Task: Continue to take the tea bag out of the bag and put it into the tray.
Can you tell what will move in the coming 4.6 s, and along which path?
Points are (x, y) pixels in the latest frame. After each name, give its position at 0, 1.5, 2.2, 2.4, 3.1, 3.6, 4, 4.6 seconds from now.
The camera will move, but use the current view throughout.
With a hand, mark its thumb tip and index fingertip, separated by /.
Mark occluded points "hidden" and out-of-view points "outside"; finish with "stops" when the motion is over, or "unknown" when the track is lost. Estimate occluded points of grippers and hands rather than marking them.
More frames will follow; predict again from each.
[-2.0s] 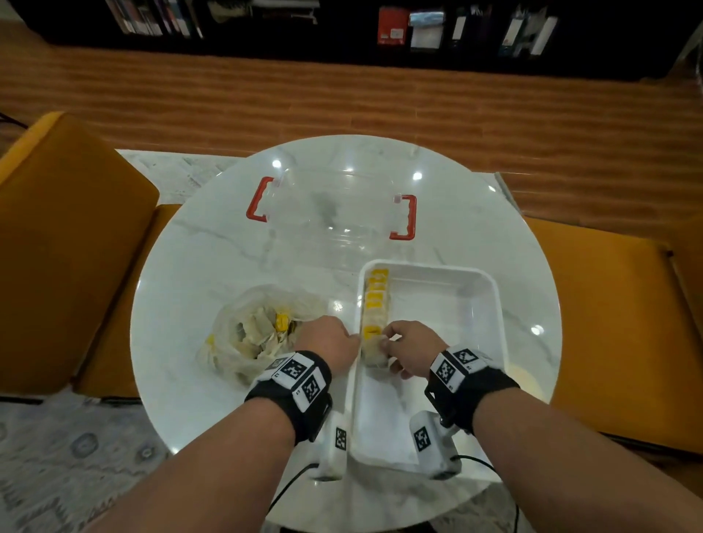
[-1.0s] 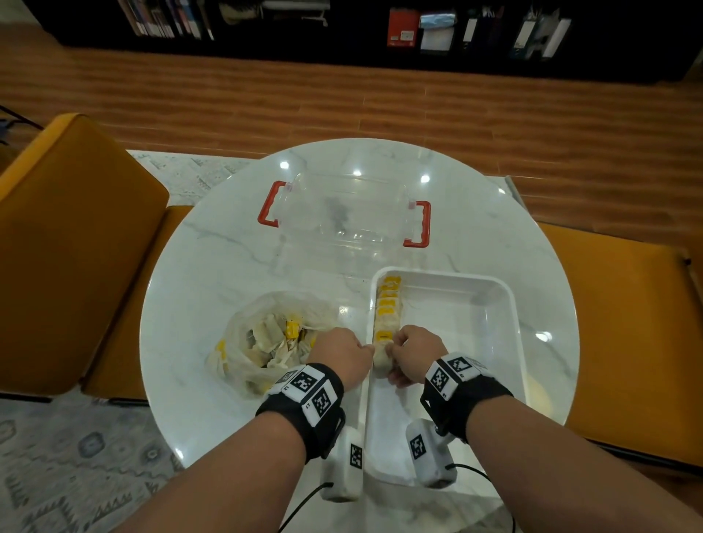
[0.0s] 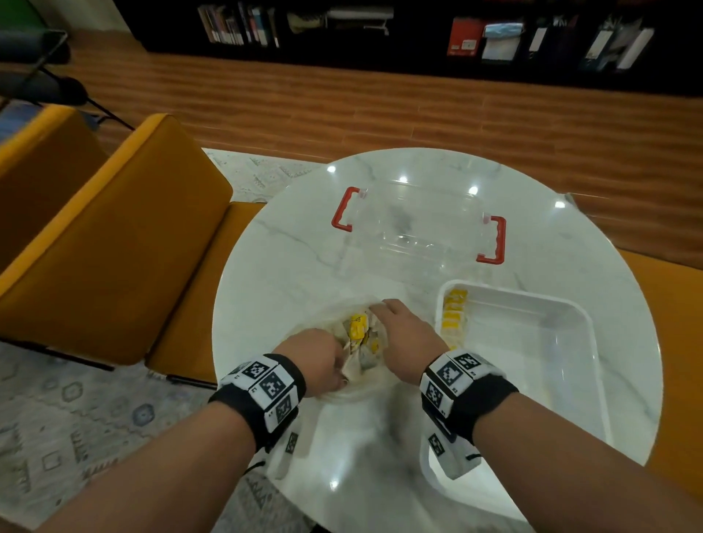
handful of tea bags: (354, 357) (335, 317) (330, 311) (324, 292) (333, 331) (343, 319) (358, 291) (387, 277)
tea bag with yellow tag: hidden hidden hidden hidden (364, 286) (391, 254) (397, 255) (428, 277)
left hand: (344, 376)/(330, 374) (340, 307)/(346, 305) (337, 284)/(340, 280) (328, 263)/(338, 260) (322, 276)/(337, 303) (362, 292)/(353, 278) (383, 285)/(376, 288) (415, 269)/(411, 282)
right hand: (389, 346)/(369, 304) (379, 307)/(364, 284) (370, 322)/(355, 291) (359, 318)/(349, 303) (371, 280)/(364, 289) (401, 246)/(387, 255) (410, 243)/(399, 253) (429, 274)/(421, 276)

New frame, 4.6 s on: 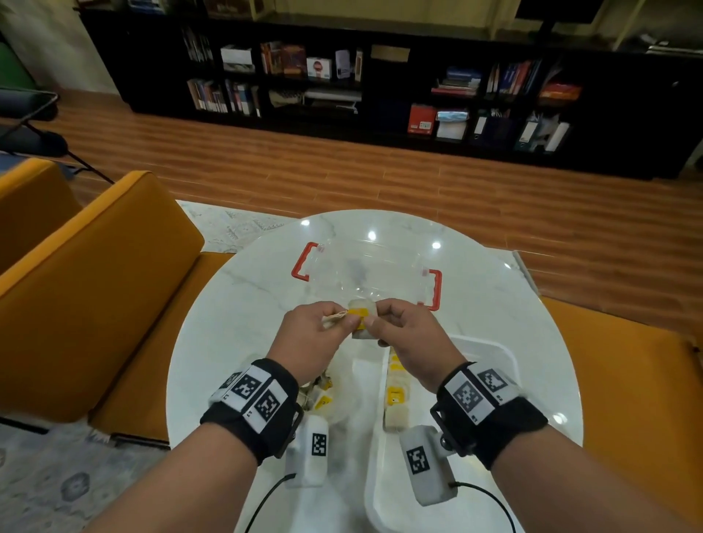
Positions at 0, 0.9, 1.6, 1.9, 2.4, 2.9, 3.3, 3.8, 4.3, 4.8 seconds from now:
handful of tea bags: (332, 320) (370, 396) (365, 391) (362, 388) (358, 384) (326, 383) (326, 391) (315, 374) (346, 346) (359, 373)
tea bag with yellow tag: (361, 319) (402, 441) (390, 416) stops
tea bag with yellow tag: hidden hidden hidden hidden hidden hidden (327, 382) (343, 355) (366, 341) (401, 386)
left hand: (356, 314)/(352, 325) (375, 396)/(368, 401) (376, 398)/(369, 401) (376, 398)/(370, 402) (380, 382)/(368, 397) (307, 325)/(349, 359) (311, 323)/(348, 362) (317, 327)/(317, 349) (377, 345)/(373, 346) (397, 378)/(381, 383)
right hand: (367, 318)/(360, 319) (406, 440)/(404, 435) (403, 418)/(407, 411) (399, 417)/(402, 411) (398, 404)/(410, 400) (343, 365)/(338, 354) (336, 379)/(330, 369) (349, 343)/(352, 344) (368, 336)/(375, 338) (395, 375)/(404, 379)

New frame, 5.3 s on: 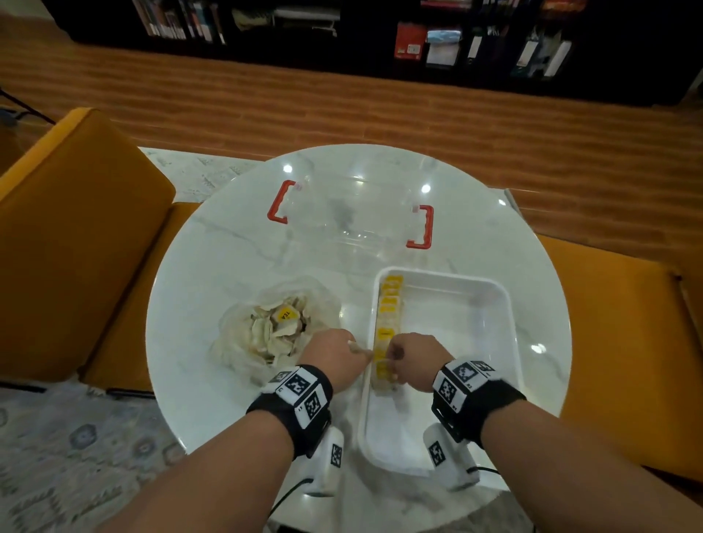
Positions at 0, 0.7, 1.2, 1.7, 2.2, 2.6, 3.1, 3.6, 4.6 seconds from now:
handful of tea bags: (355, 348) (320, 344) (313, 345) (297, 328) (339, 317) (339, 327) (343, 341) (359, 356) (306, 325)
tea bag with yellow tag: hidden hidden (315, 330) (318, 313) (368, 314) (391, 402) (383, 385) (379, 383) (382, 379)
left hand: (367, 345)/(352, 359) (321, 287)/(343, 323) (287, 272)/(339, 297) (297, 277)/(301, 298) (373, 322)/(365, 320) (368, 327)/(357, 329) (368, 342)/(357, 345) (370, 355)/(359, 359) (274, 270)/(326, 296)
right hand: (392, 361)/(389, 364) (386, 327)/(393, 331) (315, 327)/(303, 312) (330, 305)/(329, 304) (361, 304)/(363, 309) (385, 387)/(383, 386) (388, 368)/(393, 370) (377, 397)/(373, 391) (345, 325)/(342, 323)

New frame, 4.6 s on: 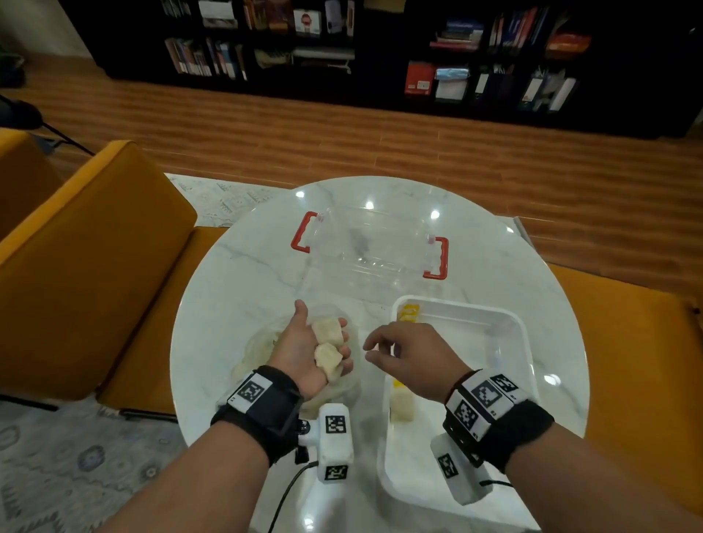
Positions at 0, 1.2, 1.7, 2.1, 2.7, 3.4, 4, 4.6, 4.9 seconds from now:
handful of tea bags: (327, 352) (348, 333) (365, 336) (371, 366) (372, 381) hidden hidden hidden hidden
tea bag with yellow tag: (327, 331) (375, 320) (388, 329) (417, 403) (401, 411) stops
tea bag with yellow tag: hidden hidden hidden hidden hidden (373, 379) (381, 344) (396, 336) (412, 340)
left hand: (299, 298)/(346, 324) (388, 344)/(373, 328) (404, 339)/(391, 342) (395, 368)/(395, 371) (388, 376)/(376, 374) (378, 335)/(382, 370) (404, 342)/(389, 362) (405, 334)/(397, 341) (435, 354)/(410, 353)
right hand: (366, 353)/(363, 351) (377, 319)/(366, 294) (387, 320)/(387, 321) (412, 396)/(410, 393) (404, 389)/(415, 388) (403, 383)/(402, 387) (389, 336)/(387, 338) (401, 324)/(414, 333) (411, 330)/(409, 329)

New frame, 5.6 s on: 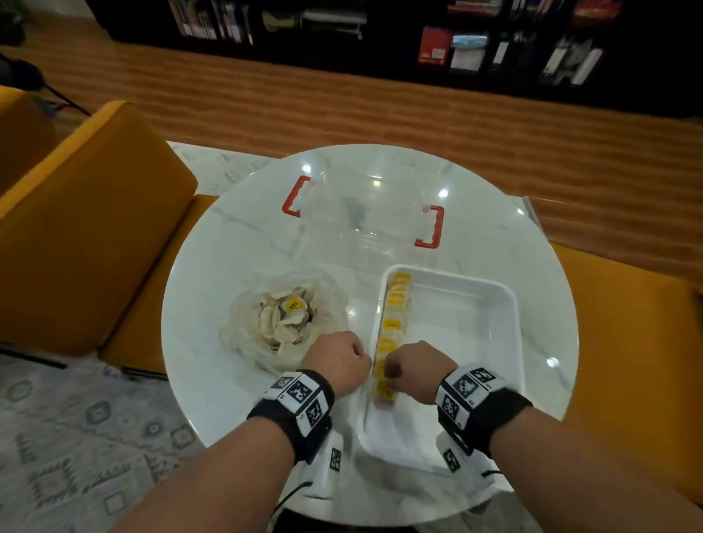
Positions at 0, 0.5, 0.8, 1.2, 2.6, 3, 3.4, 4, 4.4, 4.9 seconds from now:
second handful of tea bags: hidden hidden hidden hidden hidden hidden (301, 295) (283, 295) (281, 306) (282, 307)
left hand: (364, 351)/(362, 355) (376, 360)/(364, 363) (375, 360)/(365, 363) (377, 361)/(364, 363) (328, 305)/(315, 305) (324, 298)/(320, 291) (309, 298)/(297, 306) (281, 289)/(290, 287) (284, 294)/(296, 283) (261, 251)/(304, 284)
right hand: (386, 379)/(386, 380) (394, 395)/(394, 394) (382, 406)/(383, 401) (378, 402)/(382, 395) (334, 306)/(318, 273) (333, 301)/(317, 269) (331, 304)/(323, 265) (296, 281)/(293, 277) (289, 300)/(274, 279) (284, 269)/(279, 269)

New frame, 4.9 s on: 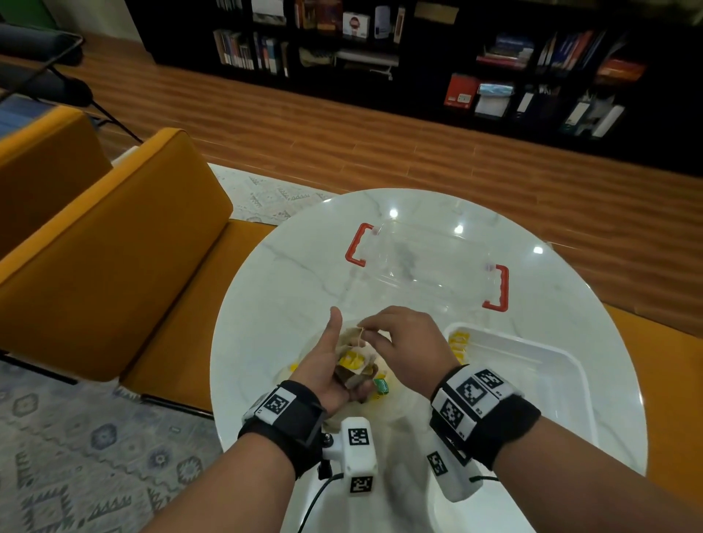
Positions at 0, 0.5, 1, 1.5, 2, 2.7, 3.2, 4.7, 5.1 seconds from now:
second handful of tea bags: (353, 366) (351, 371) (364, 347) (391, 363) (387, 375) (402, 393) (407, 399) (357, 344) (365, 329)
tea bag with yellow tag: (354, 337) (375, 311) (418, 334) (451, 361) (485, 491) (458, 475) (457, 467) (448, 475) hidden
tea bag with yellow tag: hidden hidden hidden hidden hidden hidden hidden (401, 330) (385, 326)
left hand: (337, 306)/(372, 341) (370, 346)/(361, 343) (368, 347)/(387, 343) (396, 365)/(421, 359) (393, 382)/(414, 373) (399, 399)/(426, 403) (417, 412)/(435, 400) (382, 320)/(367, 338) (387, 326)/(384, 333)
right hand: (362, 328)/(354, 326) (393, 303)/(379, 296) (421, 318)/(412, 318) (439, 336)/(429, 336) (474, 465)/(464, 463) (460, 463)/(456, 463) (452, 468)/(447, 463) (410, 306)/(405, 303) (393, 306)/(390, 305)

